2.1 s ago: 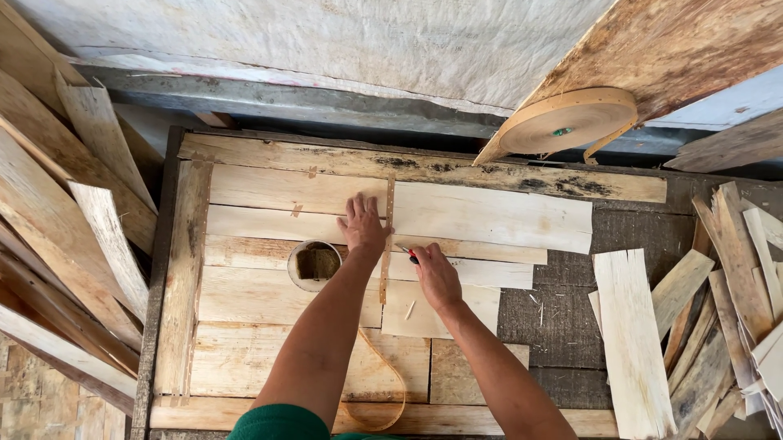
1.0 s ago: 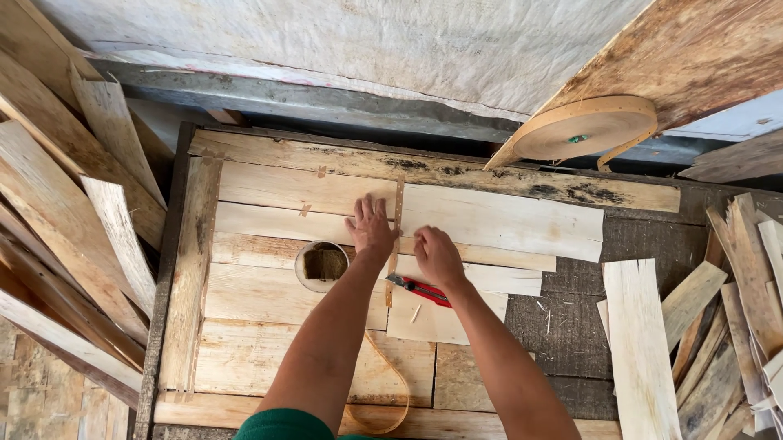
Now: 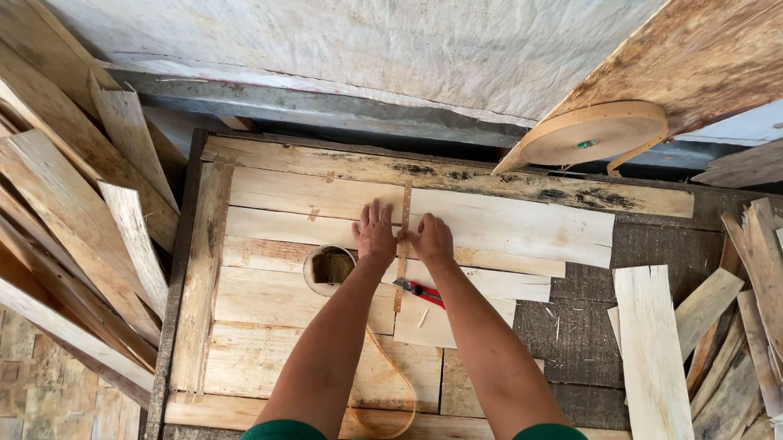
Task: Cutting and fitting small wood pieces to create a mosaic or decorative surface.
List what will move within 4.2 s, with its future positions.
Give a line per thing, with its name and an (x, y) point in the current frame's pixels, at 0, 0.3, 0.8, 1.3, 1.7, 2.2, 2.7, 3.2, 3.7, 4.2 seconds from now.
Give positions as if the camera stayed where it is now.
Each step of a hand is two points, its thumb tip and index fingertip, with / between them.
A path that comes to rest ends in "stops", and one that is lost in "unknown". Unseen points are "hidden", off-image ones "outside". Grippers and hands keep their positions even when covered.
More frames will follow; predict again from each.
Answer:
left hand: (401, 237)/(388, 203) (400, 240)/(388, 202) (391, 242)/(388, 202) (397, 254)/(390, 204) (390, 268)/(387, 204) (388, 270)/(389, 206) (390, 269)/(389, 205) (392, 255)/(393, 240) (408, 272)/(390, 266) (407, 285)/(389, 288)
right hand: (399, 234)/(423, 231) (398, 241)/(422, 230) (397, 249)/(421, 233) (396, 254)/(420, 229) (394, 254)/(421, 230) (396, 256)/(420, 230) (396, 267)/(416, 233) (408, 256)/(419, 237) stops

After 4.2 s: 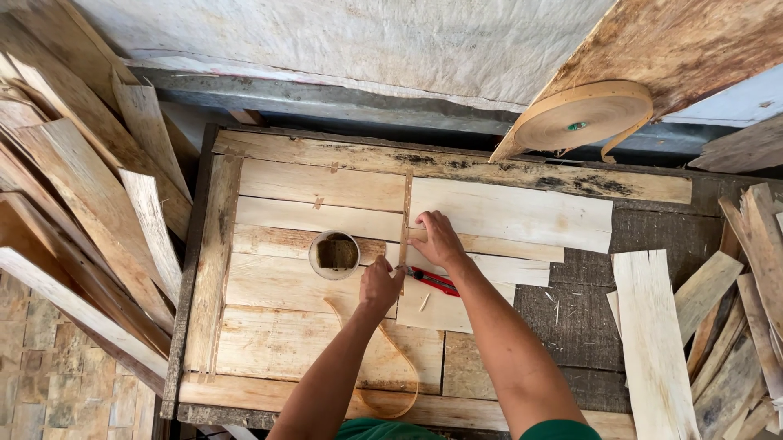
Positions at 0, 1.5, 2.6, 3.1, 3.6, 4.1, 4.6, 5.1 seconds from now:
left hand: (405, 268)/(388, 272) (400, 284)/(385, 275) (398, 263)/(392, 267) (402, 263)/(397, 270) (408, 266)/(403, 273) (384, 284)/(384, 277) stops
right hand: (409, 243)/(418, 223) (420, 282)/(423, 272) (400, 250)/(406, 252) (394, 251)/(410, 252) (392, 251)/(408, 251) (394, 250)/(405, 247) (327, 279)/(339, 254) (345, 263)/(349, 249)

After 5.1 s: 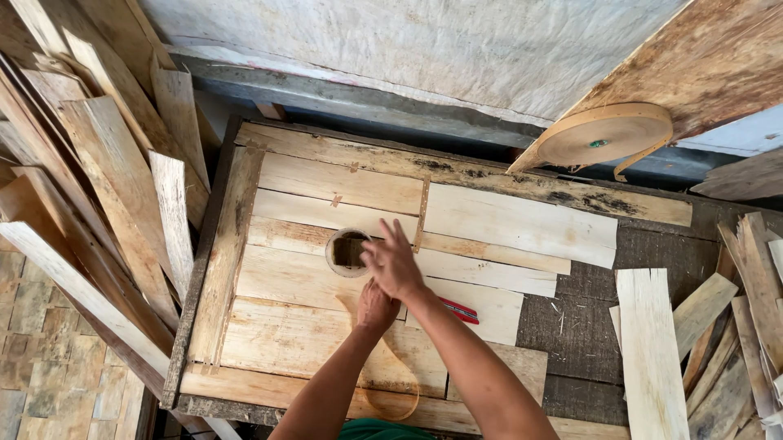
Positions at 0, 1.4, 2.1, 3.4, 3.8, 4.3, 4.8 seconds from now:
left hand: (397, 286)/(394, 279) (411, 253)/(413, 226) (412, 249)/(403, 225) (416, 252)/(411, 227) (424, 254)/(411, 229) (416, 249)/(411, 224) (418, 250)/(413, 224)
right hand: (363, 259)/(366, 246) (441, 237)/(417, 214) (364, 256)/(360, 247) (424, 221)/(424, 193) (368, 259)/(363, 250) (420, 223)/(418, 201) (425, 227)/(421, 198)

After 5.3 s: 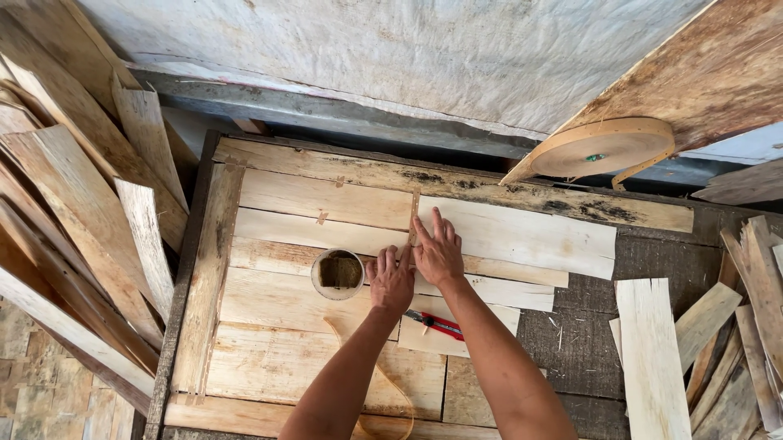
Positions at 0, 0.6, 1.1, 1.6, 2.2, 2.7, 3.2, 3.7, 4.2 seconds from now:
left hand: (412, 271)/(406, 244) (415, 276)/(408, 250) (397, 268)/(404, 241) (405, 273)/(405, 242) stops
right hand: (418, 248)/(414, 218) (410, 254)/(404, 225) (356, 286)/(354, 276) (425, 266)/(413, 240) (427, 250)/(419, 219) (429, 249)/(424, 216) (434, 228)/(439, 205) (419, 236)/(441, 204) (407, 245)/(439, 204)

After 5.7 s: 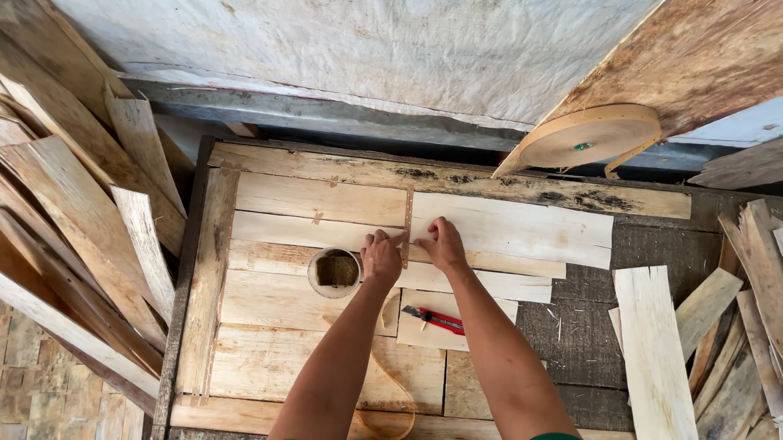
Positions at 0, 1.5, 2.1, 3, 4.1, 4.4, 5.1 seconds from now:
red utility knife: (436, 319) (468, 299) (512, 282) (514, 281) (499, 292) stops
left hand: (396, 251)/(407, 234) (421, 277)/(424, 251) (460, 279)/(461, 250) (459, 279)/(462, 250) (457, 283)/(461, 251) (454, 283)/(456, 262) (392, 257)/(395, 225)
right hand: (414, 242)/(433, 231) (466, 314)/(471, 297) (511, 296)/(525, 283) (521, 296)/(528, 281) (502, 305)/(514, 293) (495, 310)/(510, 296) (428, 243)/(431, 233)

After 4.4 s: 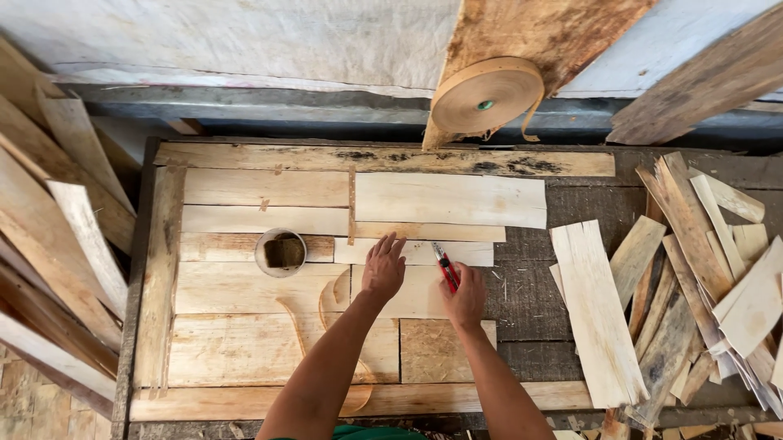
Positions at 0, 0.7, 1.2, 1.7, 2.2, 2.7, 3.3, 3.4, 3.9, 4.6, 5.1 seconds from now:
left hand: (402, 258)/(402, 238) (343, 241)/(343, 210) (345, 235)/(343, 207) (343, 235)/(345, 207) (341, 237)/(345, 209) (340, 239)/(349, 210) (340, 238)/(350, 211) (339, 237)/(350, 210) (353, 242)/(350, 207) (339, 232)/(349, 209) (346, 235)/(349, 209)
right hand: (443, 278)/(455, 263) (372, 222)/(375, 212) (360, 207)/(368, 206) (354, 210)/(372, 206) (357, 219)/(372, 206) (357, 225)/(372, 206) (355, 227)/(371, 205) (353, 231)/(370, 205) (354, 246)/(367, 207) (358, 234)/(373, 224) (354, 237)/(372, 223)

